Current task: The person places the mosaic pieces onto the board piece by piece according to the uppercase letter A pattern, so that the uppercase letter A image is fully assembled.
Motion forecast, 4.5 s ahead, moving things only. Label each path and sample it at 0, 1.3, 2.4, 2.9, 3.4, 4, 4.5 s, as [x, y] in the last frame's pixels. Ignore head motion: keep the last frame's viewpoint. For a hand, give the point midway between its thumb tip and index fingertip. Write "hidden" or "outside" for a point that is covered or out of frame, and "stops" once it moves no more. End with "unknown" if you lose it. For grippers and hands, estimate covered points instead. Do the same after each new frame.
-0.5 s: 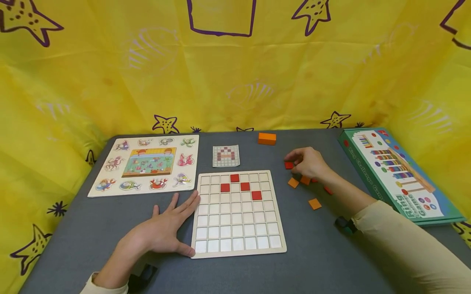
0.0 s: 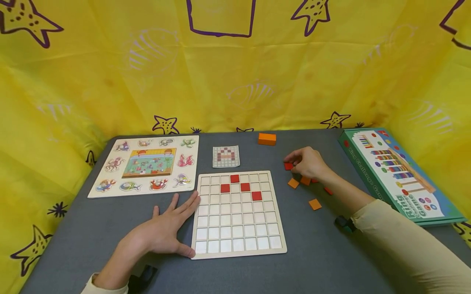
red square mosaic tile: [288, 166] [278, 169] [260, 178] [246, 185] [232, 192] [219, 197] [215, 197]
right hand: [287, 167] [276, 171] [257, 181] [243, 188] [230, 195] [218, 199] [213, 201]

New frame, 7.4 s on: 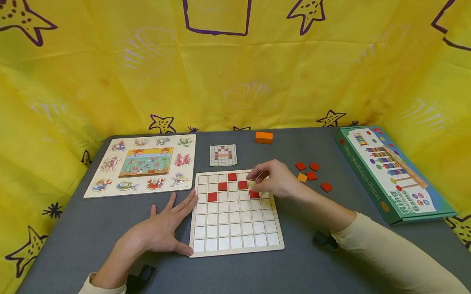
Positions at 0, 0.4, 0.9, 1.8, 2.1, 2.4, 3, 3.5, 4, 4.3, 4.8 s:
red square mosaic tile: [311, 176] hidden hidden [311, 175] [311, 175] [311, 176] [310, 174] [297, 178] [285, 183] [280, 185] [268, 195]
right hand: [248, 185] [267, 180] [292, 176] [308, 178] [309, 178] [309, 178] [307, 177] [295, 180] [283, 186] [279, 187] [265, 198]

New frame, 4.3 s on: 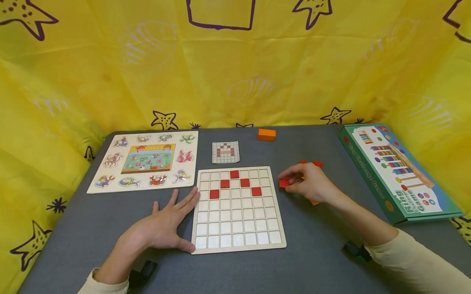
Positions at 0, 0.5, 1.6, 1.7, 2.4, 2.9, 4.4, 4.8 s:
red square mosaic tile: [283, 184] [270, 193] [258, 201] stops
right hand: [281, 186] [268, 196] [257, 204] [257, 204] [258, 204] [260, 200] [310, 164] [314, 164]

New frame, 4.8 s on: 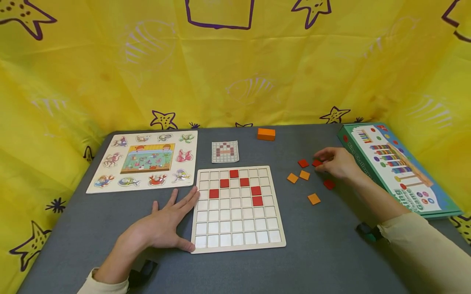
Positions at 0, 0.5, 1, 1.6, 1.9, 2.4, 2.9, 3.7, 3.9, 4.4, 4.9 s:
red square mosaic tile: [316, 163] [316, 164] [317, 164] [314, 164] [309, 164] [298, 167] [283, 176] [254, 192] [247, 195] [227, 201] [216, 203]
right hand: [314, 163] [315, 164] [316, 165] [313, 164] [307, 165] [297, 169] [281, 179] [252, 194] [245, 198] [224, 204] [215, 206]

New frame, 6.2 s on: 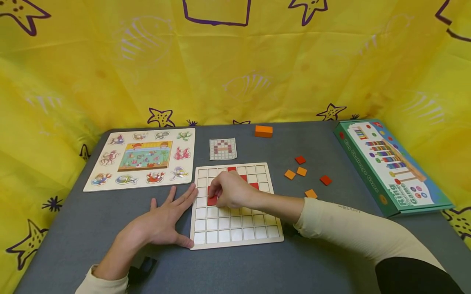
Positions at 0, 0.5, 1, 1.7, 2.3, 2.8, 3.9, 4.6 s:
right hand: [212, 203] [212, 203] [221, 195] [257, 182] [293, 178] [314, 179] [325, 181] [324, 180]

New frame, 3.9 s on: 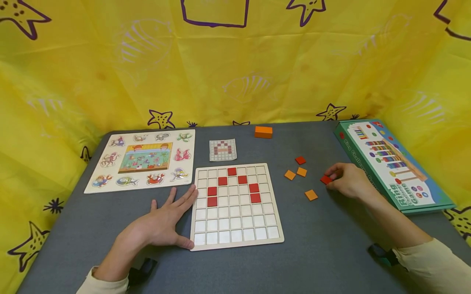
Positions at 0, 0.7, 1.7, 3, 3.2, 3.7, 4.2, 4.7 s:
red square mosaic tile: [325, 180] [323, 178] [300, 179] [269, 195] [265, 199] [259, 206] [257, 208] [256, 208]
right hand: [326, 182] [324, 180] [299, 181] [268, 198] [265, 202] [261, 209] [258, 211] [258, 212]

